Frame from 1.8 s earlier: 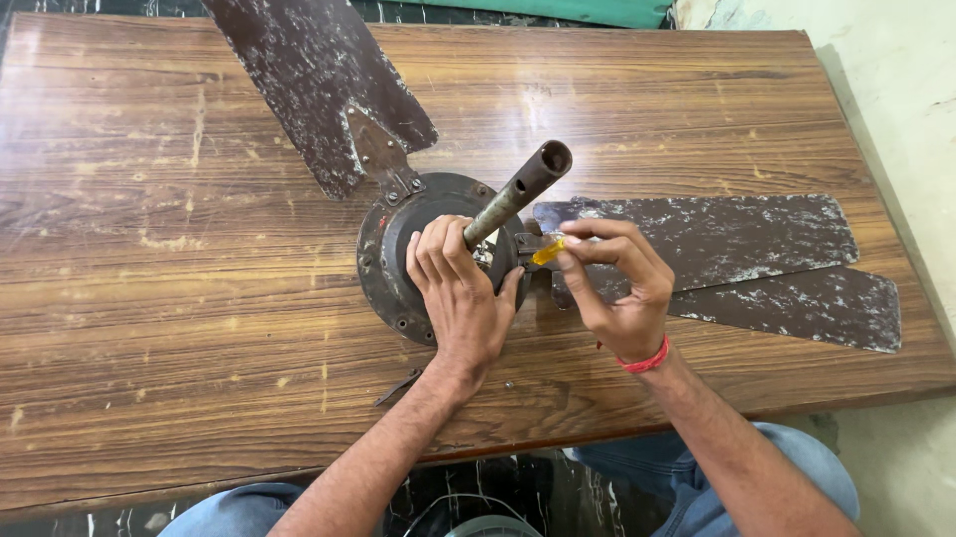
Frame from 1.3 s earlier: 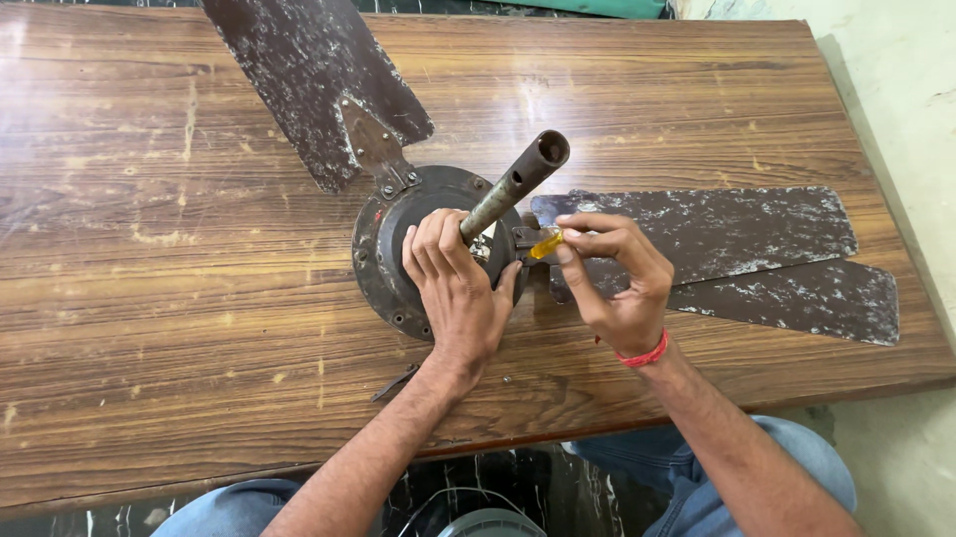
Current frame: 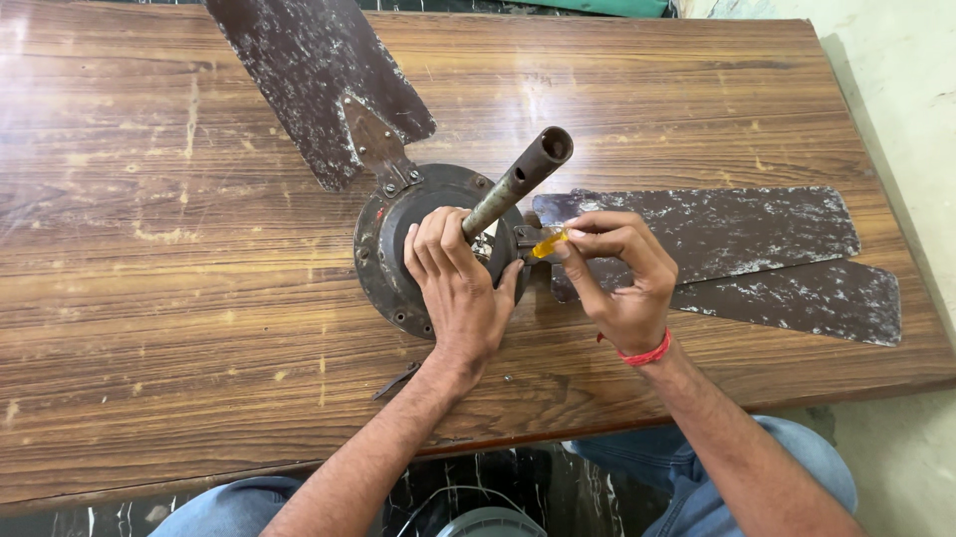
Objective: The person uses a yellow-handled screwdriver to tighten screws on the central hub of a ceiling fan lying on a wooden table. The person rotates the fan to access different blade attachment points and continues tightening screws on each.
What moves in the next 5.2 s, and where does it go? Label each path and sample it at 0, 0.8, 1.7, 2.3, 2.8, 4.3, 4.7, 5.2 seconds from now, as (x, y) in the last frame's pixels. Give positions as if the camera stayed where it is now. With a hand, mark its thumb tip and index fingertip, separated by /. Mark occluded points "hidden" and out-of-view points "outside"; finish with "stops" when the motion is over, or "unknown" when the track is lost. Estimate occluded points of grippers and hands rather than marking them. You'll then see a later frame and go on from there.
right hand: (561, 248)/(575, 245) (567, 245)/(578, 243) (564, 247)/(575, 245) (567, 247)/(577, 244) (565, 245)/(575, 243) (544, 243)/(553, 211) (551, 248)/(545, 209) (542, 251)/(547, 228)

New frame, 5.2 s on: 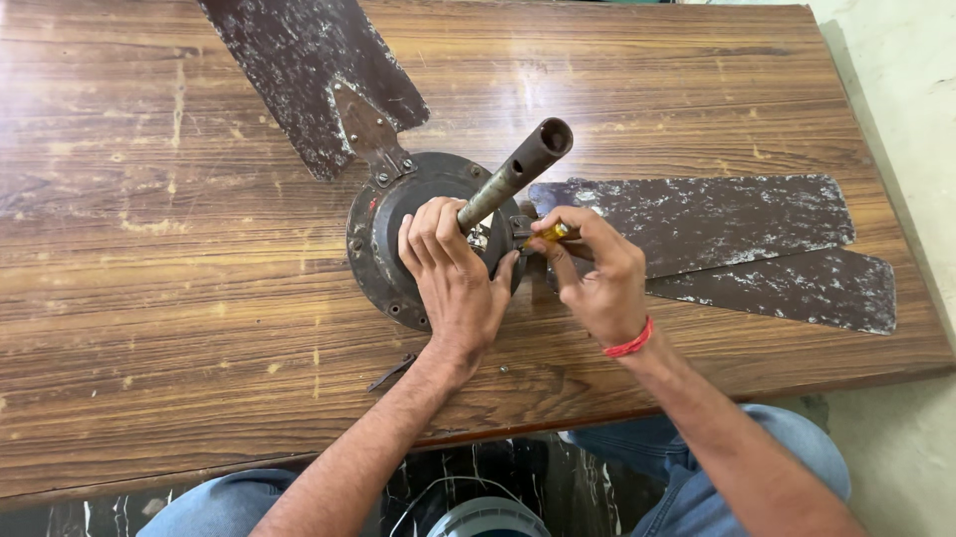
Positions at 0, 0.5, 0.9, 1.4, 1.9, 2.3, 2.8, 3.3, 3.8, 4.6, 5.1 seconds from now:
brown ceiling fan with downrod: (435, 239) (437, 244) (450, 262) (465, 273) (467, 256) (465, 251) (472, 249) (477, 249) (472, 245) (470, 238) (468, 237)
yellow-handled screwdriver: (548, 234) (557, 229) (592, 286) (556, 306) (559, 316) (553, 307) (584, 272) (591, 270) (576, 273) (596, 244) (585, 236)
speckled brown fan blade: (759, 286) (759, 286) (759, 286) (759, 286) (759, 286) (759, 286) (759, 286) (759, 286) (759, 286) (730, 287) (719, 276)
left hand: (512, 252)/(460, 200) (514, 253)/(455, 200) (507, 246)/(449, 194) (491, 237)/(434, 196) (401, 232)/(379, 220) (403, 237)/(378, 222) (427, 253)/(388, 223) (484, 272)/(460, 191) (481, 265)/(449, 195) (511, 312)/(440, 184) (517, 298)/(468, 197)
right hand: (539, 240)/(544, 218) (548, 229)/(559, 200) (587, 252)/(576, 246) (540, 311)/(532, 315) (536, 316)/(533, 320) (536, 309)/(536, 297) (560, 270)/(557, 252) (553, 280)/(560, 240) (545, 272)/(549, 261) (557, 261)/(564, 225) (563, 257)/(560, 221)

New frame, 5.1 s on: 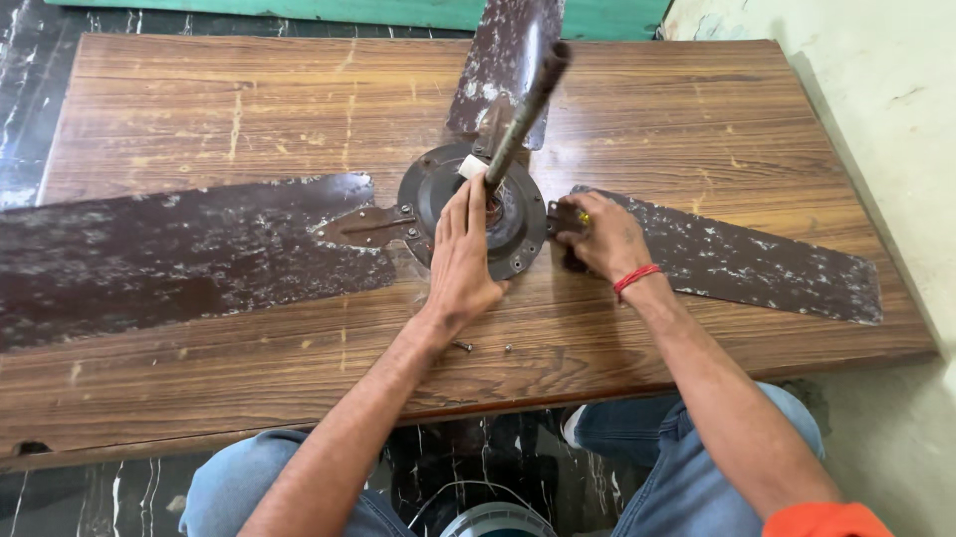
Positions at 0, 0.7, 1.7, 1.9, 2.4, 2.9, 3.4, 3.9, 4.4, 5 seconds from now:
brown ceiling fan with downrod: (472, 209) (469, 190) stops
speckled brown fan blade: (714, 258) (696, 200) (708, 162) (690, 172) (666, 194) (658, 197) (648, 197) stops
left hand: (517, 270)/(472, 169) (509, 259)/(462, 168) (527, 248)/(459, 162) (527, 248)/(466, 159) (524, 241)/(470, 156) (520, 238)/(470, 157) (521, 236)/(467, 157) (528, 240)/(469, 161) (520, 250)/(528, 227) (518, 250)/(526, 223)
right hand: (563, 238)/(561, 203) (540, 249)/(547, 210) (539, 244)/(552, 203) (539, 243)/(553, 203) (538, 245)/(554, 205) (533, 245)/(553, 206) (534, 241)/(551, 204) stops

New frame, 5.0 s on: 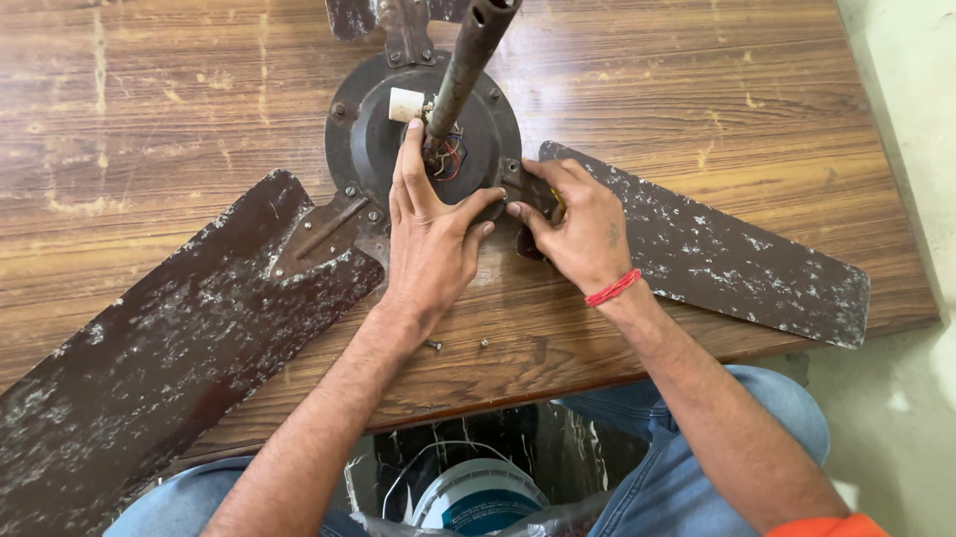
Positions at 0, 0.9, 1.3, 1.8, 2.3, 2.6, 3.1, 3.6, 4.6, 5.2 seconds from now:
yellow-handled screwdriver: (556, 195) (557, 199) (557, 199) (558, 221) (502, 319) (521, 271) (581, 163) (572, 166) (558, 185) (558, 181)
small metal screw: (484, 343) (484, 343) (484, 343) (484, 343) (479, 343) (491, 294) (537, 150) (519, 163) (513, 167) (512, 169)
right hand: (506, 209)/(524, 162) (505, 211)/(525, 164) (505, 213)/(524, 165) (512, 235)/(513, 219) (489, 357)/(483, 341) (501, 297)/(494, 290) (543, 159)/(533, 151) (527, 169)/(528, 149) (521, 180)/(514, 162) (517, 178)/(518, 164)

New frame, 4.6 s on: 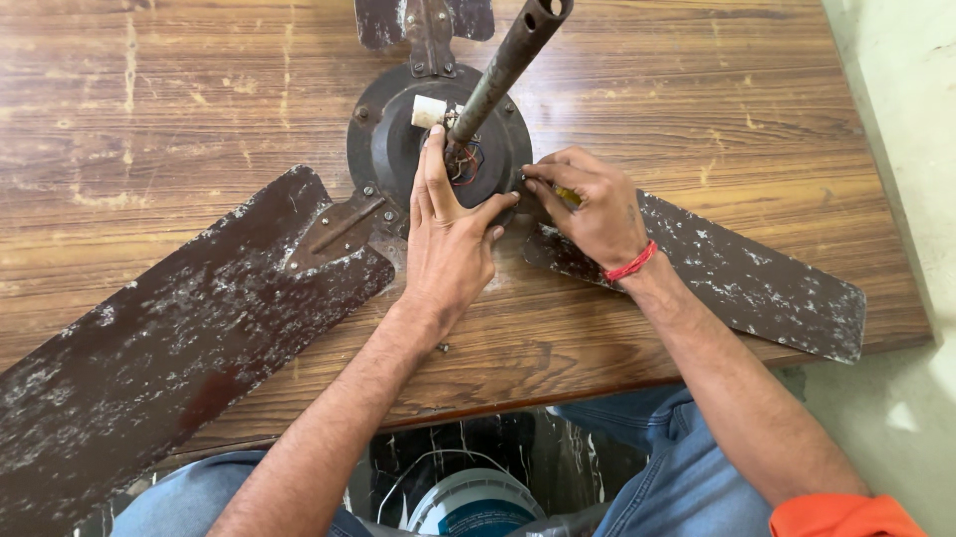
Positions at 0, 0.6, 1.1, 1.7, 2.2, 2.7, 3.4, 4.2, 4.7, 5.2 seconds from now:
yellow-handled screwdriver: (568, 194) (568, 191) (568, 188) (564, 190) (562, 192) (569, 188) (570, 184) (582, 163) (575, 151) (565, 156)
right hand: (532, 188)/(526, 171) (528, 187)/(529, 173) (530, 185)/(531, 169) (529, 181)/(528, 167) (532, 185)/(532, 174) (531, 182)/(538, 174) (530, 182)/(536, 170) (593, 139)/(593, 127) (582, 147)/(591, 115) (570, 153)/(572, 129)

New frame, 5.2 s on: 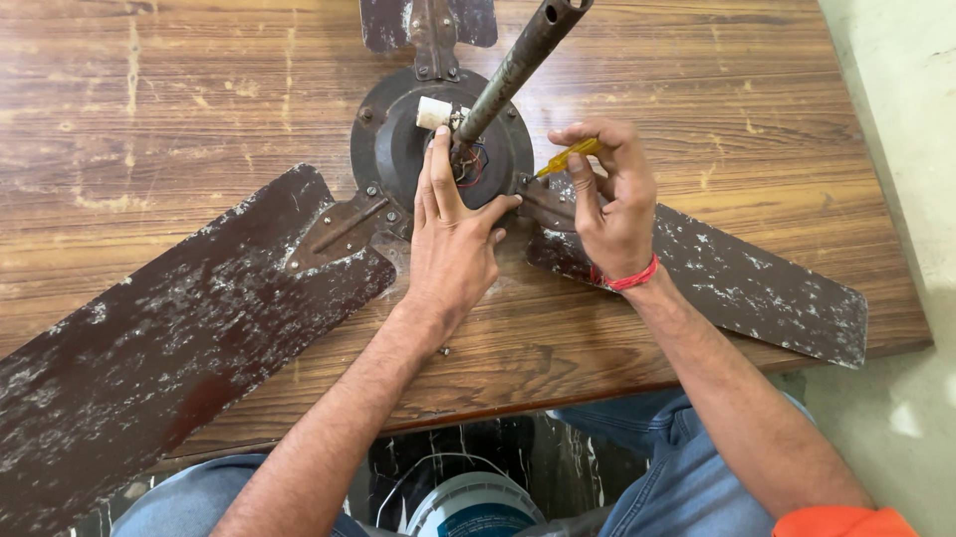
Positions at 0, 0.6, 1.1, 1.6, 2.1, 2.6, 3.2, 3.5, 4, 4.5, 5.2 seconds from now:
right hand: (570, 155)/(572, 131) (562, 160)/(578, 127) (565, 161)/(577, 140) (570, 161)/(574, 141) (573, 159)/(578, 148) (575, 157)/(584, 146) (576, 162)/(583, 157) (573, 160)/(585, 157) stops

